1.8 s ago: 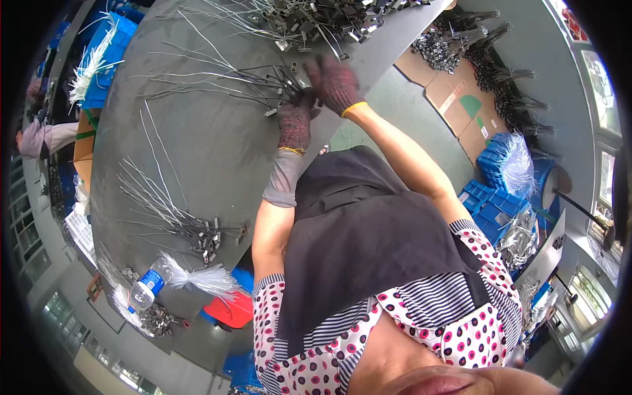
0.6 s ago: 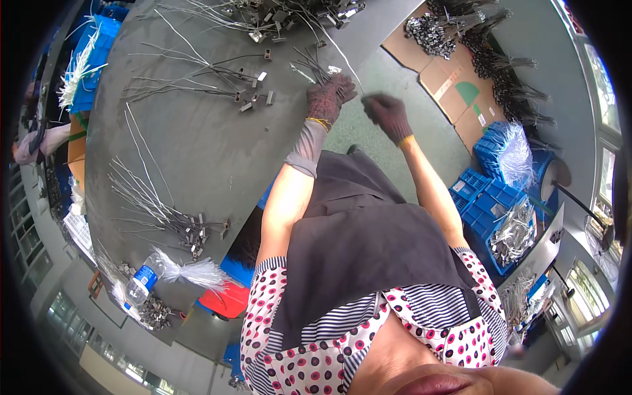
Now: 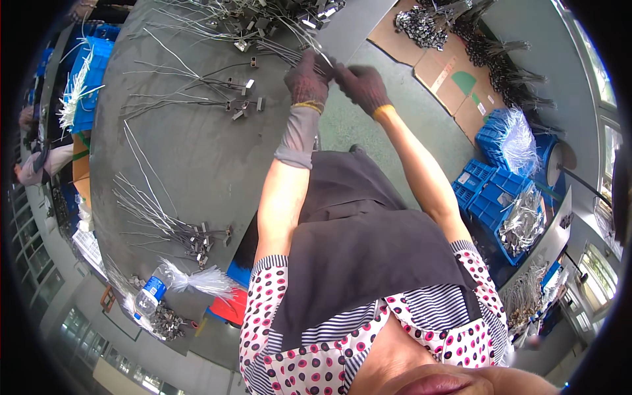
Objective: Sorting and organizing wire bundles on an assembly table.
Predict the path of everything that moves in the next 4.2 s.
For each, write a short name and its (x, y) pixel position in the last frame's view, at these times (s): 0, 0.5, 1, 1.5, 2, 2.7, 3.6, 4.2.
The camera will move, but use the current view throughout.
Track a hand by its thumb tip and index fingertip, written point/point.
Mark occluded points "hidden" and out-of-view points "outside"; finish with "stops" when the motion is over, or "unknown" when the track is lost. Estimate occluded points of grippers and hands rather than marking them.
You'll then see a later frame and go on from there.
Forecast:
bunch of black sleeves: (281, 53) (266, 59) (250, 85) (235, 97) (243, 105) (218, 92) (283, 59) (241, 73)
wire with metal clip: (306, 38) (349, 113) (353, 131) (345, 131) (293, 106) hidden hidden hidden
wire with metal clip: hidden hidden hidden hidden hidden (287, 25) (332, 86) (352, 122)
left hand: (329, 62)/(327, 63) (293, 49)/(298, 50) (270, 79)/(277, 75) (263, 95)/(269, 89) (272, 96)/(280, 94) (243, 85)/(255, 92) (301, 60)/(311, 58) (257, 67)/(265, 61)
right hand: (339, 68)/(342, 83) (406, 188)/(407, 196) (416, 203)/(418, 205) (416, 179)/(417, 181) (357, 129)/(359, 133) (300, 42)/(322, 31) (377, 158)/(376, 152) (405, 189)/(406, 181)

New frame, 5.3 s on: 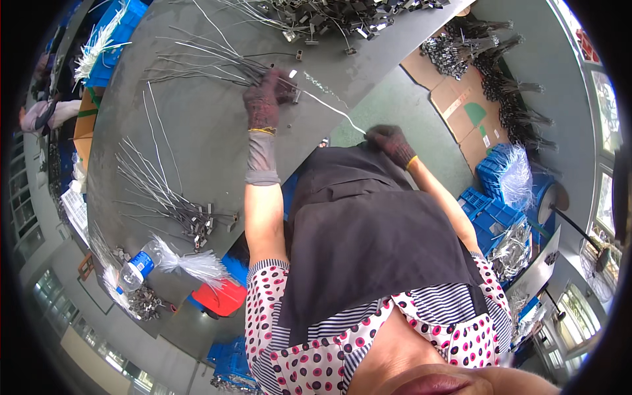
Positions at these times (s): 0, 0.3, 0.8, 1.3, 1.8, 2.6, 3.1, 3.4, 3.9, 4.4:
bunch of black sleeves: (247, 73) (262, 79) (238, 67) (215, 59) (165, 112) (320, 56) (288, 49) (281, 52) (252, 63) (228, 67)
wire with metal clip: (314, 99) (261, 66) (300, 91) (286, 90) (243, 68) hidden hidden hidden hidden hidden
wire with metal clip: hidden hidden hidden hidden hidden (352, 57) (366, 113) (364, 122) (356, 122) (333, 110)
left hand: (275, 71)/(286, 74) (292, 75)/(300, 78) (262, 60)/(267, 61) (235, 58)/(236, 59) (181, 97)/(185, 94) (342, 64)/(347, 66) (311, 46)/(319, 48) (312, 53)/(315, 53) (280, 63)/(287, 63) (249, 67)/(257, 63)
right hand: (370, 134)/(367, 136) (337, 101)/(335, 104) (327, 105)/(324, 100) (355, 134)/(351, 132) (327, 62)/(335, 46) (379, 120)/(375, 117) (409, 201)/(406, 201) (411, 197)/(409, 195) (416, 186)/(416, 191) (412, 168)/(414, 174)

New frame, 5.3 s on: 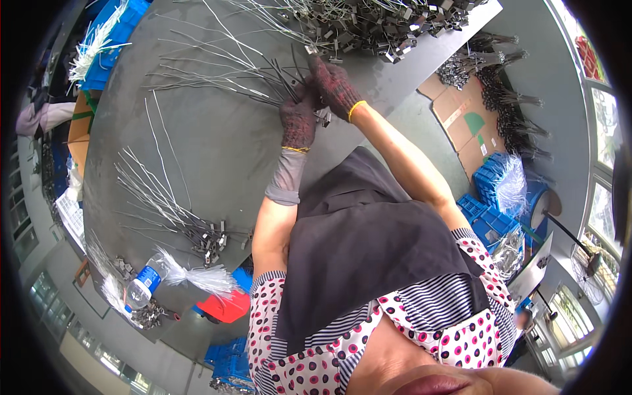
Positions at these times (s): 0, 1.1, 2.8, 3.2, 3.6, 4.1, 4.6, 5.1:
bunch of black sleeves: (287, 78) (336, 75) (283, 91) (281, 86) (284, 87) (211, 130) (203, 80) (279, 74)
wire with metal clip: hidden (376, 108) (290, 93) (221, 104) (226, 150) (220, 142) (233, 82) hidden
left hand: (311, 83)/(315, 79) (362, 83)/(366, 85) (306, 95)/(314, 98) (296, 103)/(291, 108) (300, 114)/(301, 116) (228, 135)/(236, 140) (217, 93)/(219, 94) (291, 89)/(296, 89)
right hand: (314, 61)/(311, 76) (409, 190)/(405, 193) (358, 126)/(354, 127) (292, 101)/(295, 83) (289, 99)/(291, 100) (321, 46)/(328, 45) (346, 79)/(348, 72) (348, 72)/(344, 65)

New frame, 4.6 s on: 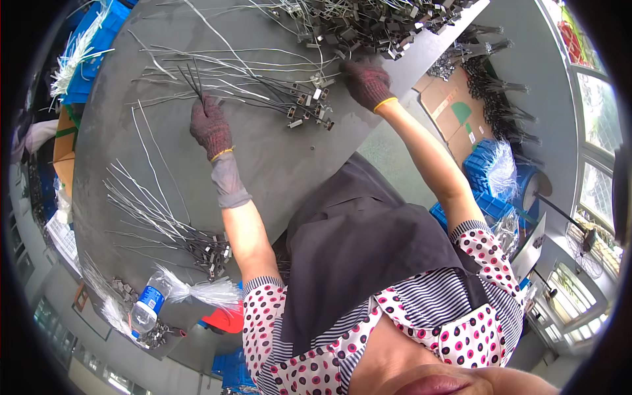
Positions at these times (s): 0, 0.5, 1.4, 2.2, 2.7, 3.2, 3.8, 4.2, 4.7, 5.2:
bunch of black sleeves: (195, 83) (279, 74) (265, 83) (326, 102) (292, 77) (339, 96) (290, 89) (260, 86) (299, 85) (232, 89)
wire with metal clip: hidden hidden (309, 32) (396, 158) (402, 149) (382, 140) (357, 140) (327, 127) (253, 79) (227, 61)
left hand: (210, 97)/(212, 97) (292, 89)/(297, 89) (282, 100)/(287, 102) (348, 107)/(352, 108) (323, 87)/(327, 84) (360, 109)/(365, 107) (322, 98)/(325, 104) (280, 96)/(289, 101) (319, 104)/(318, 102) (251, 110)/(245, 116)
right hand: (346, 76)/(347, 70) (346, 69)/(342, 63) (331, 54)/(335, 56) (433, 203)/(427, 196) (426, 202)/(423, 195) (401, 163)/(401, 161) (394, 170)/(394, 168) (383, 164)/(379, 168) (331, 99)/(322, 91) (315, 70)/(318, 68)

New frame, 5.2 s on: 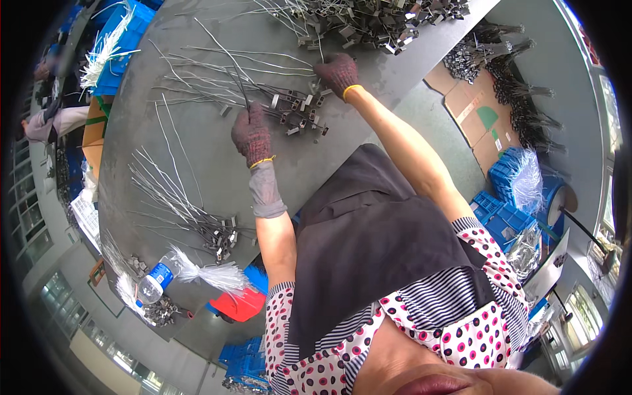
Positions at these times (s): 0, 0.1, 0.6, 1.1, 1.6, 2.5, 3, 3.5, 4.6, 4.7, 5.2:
bunch of black sleeves: (242, 89) (252, 97) (334, 88) (284, 75) (311, 106) (287, 80) (267, 100) (313, 89) hidden hidden hidden
wire with metal clip: (318, 32) (318, 38) (368, 103) (380, 136) (337, 111) (251, 71) hidden hidden hidden hidden hidden
wire with metal clip: hidden hidden hidden hidden hidden hidden hidden (334, 96) (324, 91) (340, 79) (259, 77)
left hand: (260, 107)/(255, 113) (268, 103)/(269, 109) (359, 90)/(364, 91) (312, 77)/(317, 76) (332, 105)/(339, 105) (315, 93)/(322, 92) (270, 109)/(277, 107) (329, 98)/(335, 91) (387, 139)/(388, 136) (385, 136)/(387, 133) (324, 121)/(322, 111)
right hand: (319, 69)/(324, 68) (325, 71)/(329, 67) (411, 176)/(407, 171) (431, 214)/(429, 208) (399, 172)/(394, 164) (316, 78)/(312, 87) (341, 71)/(337, 67) (396, 126)/(390, 122) (404, 154)/(401, 154) (393, 141)/(386, 139) (315, 102)/(316, 114)

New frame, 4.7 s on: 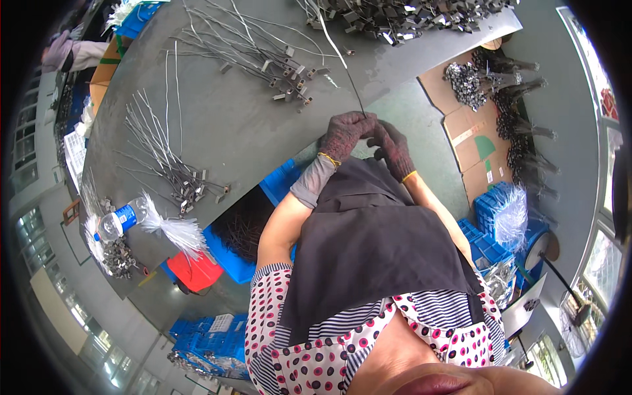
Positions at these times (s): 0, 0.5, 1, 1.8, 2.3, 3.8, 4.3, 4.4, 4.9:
wire with metal clip: (341, 57) (265, 36) (253, 26) hidden hidden hidden hidden hidden hidden
left hand: (370, 119)/(374, 119) (313, 89)/(314, 80) (280, 97)/(278, 95) (229, 116)/(235, 113) (214, 178)/(213, 172) (283, 242)/(280, 248) (266, 217)/(268, 217) (274, 214)/(273, 215) (284, 197)/(279, 200)
right hand: (378, 128)/(373, 127) (308, 67)/(308, 82) (276, 68)/(275, 57) (198, 87)/(198, 81) (211, 166)/(206, 164) (273, 203)/(269, 196) (275, 219)/(268, 217) (272, 218)/(265, 214) (263, 215)/(259, 218)

